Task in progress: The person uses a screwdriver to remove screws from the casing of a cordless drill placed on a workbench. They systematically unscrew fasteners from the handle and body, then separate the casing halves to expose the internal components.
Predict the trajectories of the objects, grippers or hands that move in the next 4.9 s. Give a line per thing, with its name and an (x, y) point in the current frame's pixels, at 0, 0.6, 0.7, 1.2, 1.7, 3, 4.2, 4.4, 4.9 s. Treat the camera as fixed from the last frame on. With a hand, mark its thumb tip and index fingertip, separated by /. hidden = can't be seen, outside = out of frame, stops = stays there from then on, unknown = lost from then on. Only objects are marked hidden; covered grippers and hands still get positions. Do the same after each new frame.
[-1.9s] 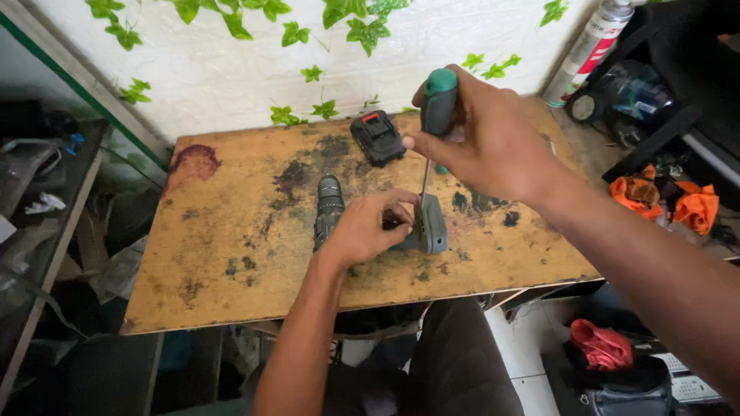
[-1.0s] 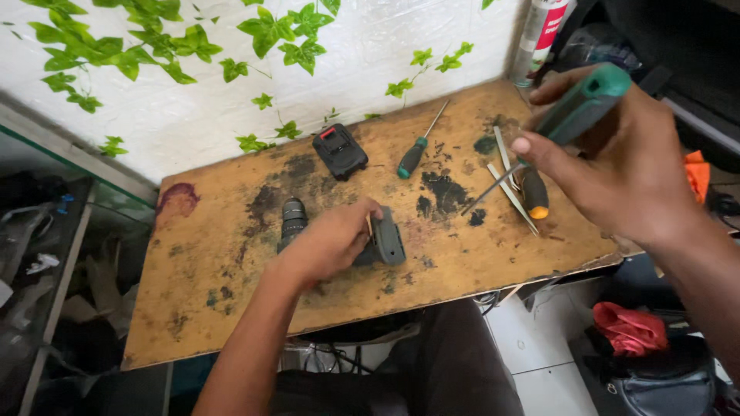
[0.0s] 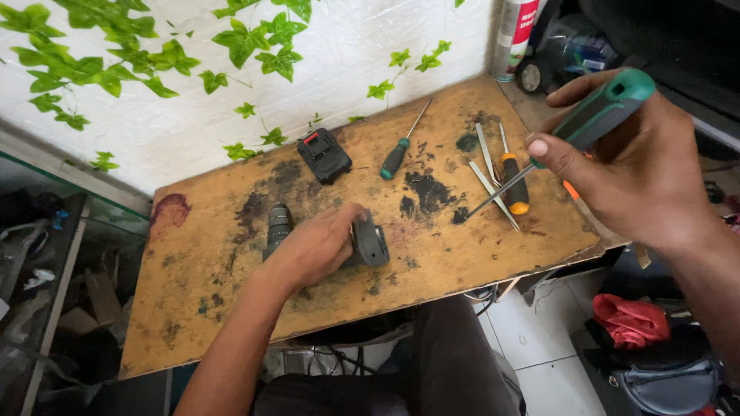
large green-and-black screwdriver: (564, 139) (572, 146) (579, 144) (625, 150) (488, 127) (289, 148) (300, 164) (301, 172) (306, 166)
gray cordless drill: (324, 245) (324, 246) (320, 251) (320, 251) (320, 251) (304, 251) stops
left hand: (348, 242)/(358, 223) (349, 236)/(342, 242) (336, 218)/(337, 225) (408, 164)/(416, 152) (337, 178)/(348, 170) (341, 201)/(352, 191) (344, 209)/(352, 184) (345, 205)/(357, 189) (343, 208)/(351, 185)
right hand: (532, 143)/(556, 104) (537, 151)/(562, 115) (547, 147)/(571, 112) (589, 149)/(621, 106) (449, 129)/(529, 18) (262, 133)/(269, 134) (295, 154)/(288, 141) (326, 154)/(293, 171) (305, 157)/(295, 145)

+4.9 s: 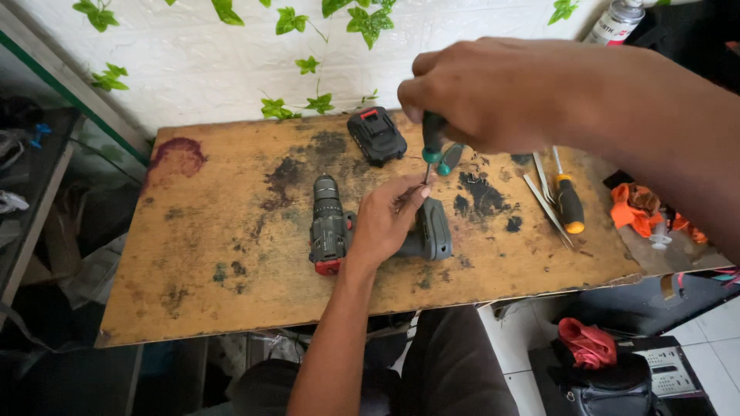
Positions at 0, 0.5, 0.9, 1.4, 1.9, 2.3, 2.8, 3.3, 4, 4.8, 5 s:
large green-and-black screwdriver: (432, 143) (433, 144) (431, 146) (430, 150) (430, 146) (432, 133) (439, 132) (443, 119) (445, 133) stops
left hand: (424, 197)/(430, 175) (426, 197)/(432, 173) (422, 196)/(428, 179) (424, 194)/(428, 181) (425, 188)/(428, 187) (430, 186)/(417, 192) (362, 125)/(387, 105) (475, 121)/(409, 68) (476, 159)/(434, 100) (425, 185)/(416, 188) (419, 183)/(408, 177)
right hand: (442, 133)/(422, 118) (424, 129)/(453, 124) (404, 110)/(473, 117) (382, 110)/(474, 123) (394, 153)/(439, 95) (439, 130)/(408, 117) (473, 25)/(422, 102) (549, 33)/(486, 35) (458, 106)/(438, 121) (412, 175)/(427, 179) (416, 176)/(429, 170)

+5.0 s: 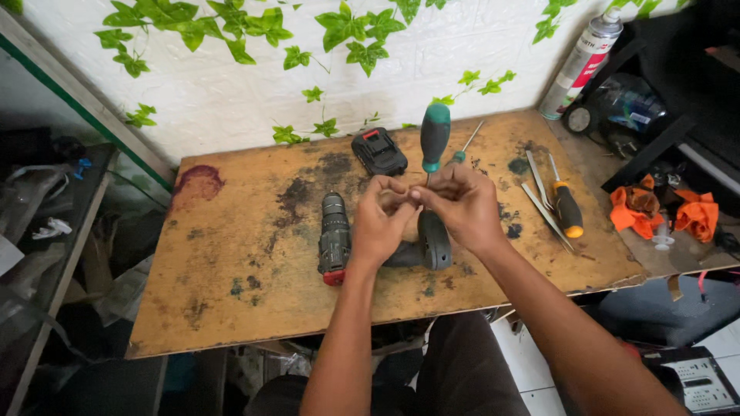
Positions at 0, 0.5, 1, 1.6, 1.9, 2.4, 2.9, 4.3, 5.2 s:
large green-and-black screwdriver: (432, 150) (433, 141) (496, 115) (656, 210) (660, 199) (490, 191) (464, 202) (461, 204) (456, 219)
left hand: (416, 199)/(406, 193) (414, 207)/(422, 193) (422, 206)/(424, 196) (477, 187)/(482, 180) (465, 166)/(471, 159) (434, 228)/(443, 217) (450, 254)/(448, 251) (447, 254)/(451, 251) (468, 227)/(442, 221)
right hand: (413, 192)/(425, 186) (431, 180)/(421, 178) (464, 160)/(458, 148) (595, 219)/(599, 211) (591, 218)/(605, 202) (462, 235)/(465, 224) (442, 231)/(476, 190) (439, 180)/(456, 167) (417, 191)/(478, 173)

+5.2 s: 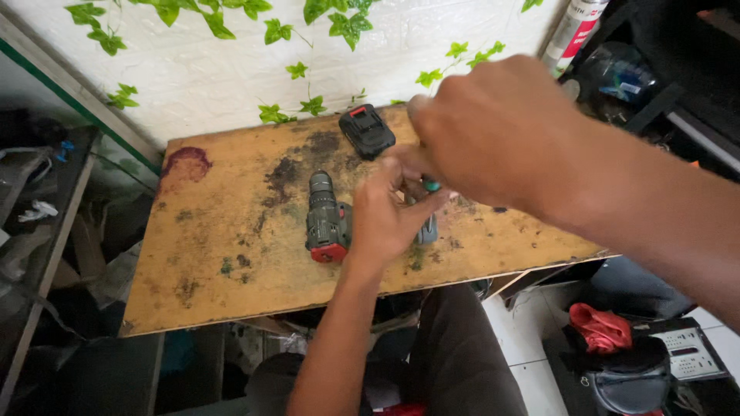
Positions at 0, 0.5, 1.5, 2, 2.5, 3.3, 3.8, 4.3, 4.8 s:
large green-and-black screwdriver: (431, 181) (432, 170) (431, 164) (457, 132) (573, 167) (486, 194) (467, 191) stops
gray cordless drill: (356, 224) (358, 226) (363, 221) (363, 221) (363, 225) (363, 225) (365, 225) (360, 215) (342, 214)
left hand: (447, 192)/(421, 187) (428, 204)/(433, 207) (432, 230)/(427, 206) (430, 227)/(427, 216) (469, 170)/(467, 165) (389, 153)/(379, 130) (414, 251)/(396, 212) (406, 234)/(388, 208) (393, 235)/(379, 208)
right hand: (391, 154)/(453, 135) (410, 208)/(403, 141) (415, 177)/(418, 153) (456, 143)/(442, 118) (575, 160)/(566, 156) (481, 206)/(478, 179) (439, 209)/(429, 199) (410, 236)/(405, 203) (405, 234)/(404, 201)

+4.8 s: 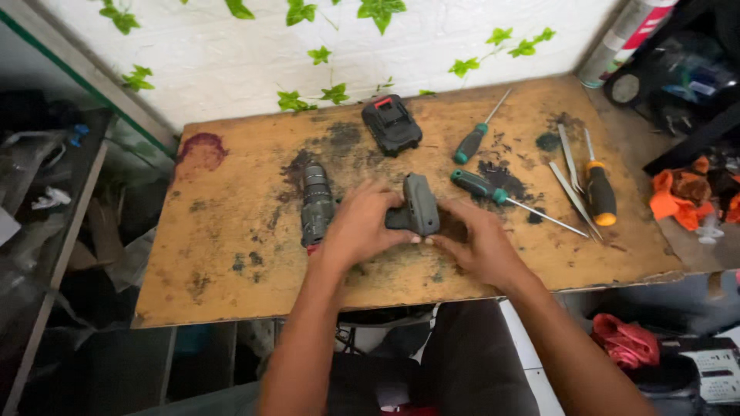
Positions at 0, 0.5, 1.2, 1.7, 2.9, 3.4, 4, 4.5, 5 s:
left hand: (415, 242)/(401, 210) (425, 250)/(428, 204) (426, 253)/(430, 209) (424, 254)/(426, 210) (348, 252)/(310, 253) stops
right hand: (428, 241)/(429, 205) (427, 252)/(429, 224) (428, 252)/(437, 235) (425, 255)/(432, 232) (423, 255)/(426, 224) stops

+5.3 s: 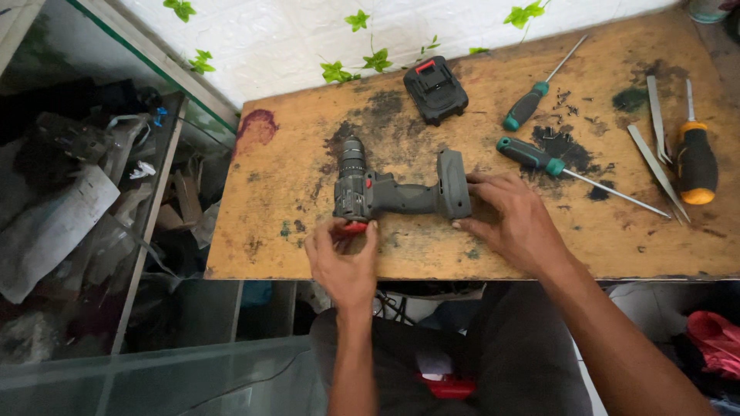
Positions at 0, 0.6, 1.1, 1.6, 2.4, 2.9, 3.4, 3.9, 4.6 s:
gray cordless drill: (393, 194) (394, 194) (388, 193) (388, 195) (389, 200) (378, 208) (384, 200) (364, 193) (367, 191)
red drill end cap: (353, 228) (323, 167) (276, 111) (284, 119) stops
left hand: (374, 226)/(342, 220) (344, 175)/(306, 157) (287, 115)/(270, 106) (312, 123)/(295, 114) (379, 207)/(339, 170) (311, 193)/(331, 167) (303, 186)/(328, 167) (304, 174)/(351, 166) (311, 191)/(353, 171)
right hand: (454, 224)/(460, 194) (454, 226)/(459, 195) (451, 224)/(454, 188) (450, 223)/(457, 196) (457, 229)/(465, 160) (382, 240)/(364, 199) (372, 241)/(346, 174) (349, 239)/(332, 194) (359, 216)/(370, 226)

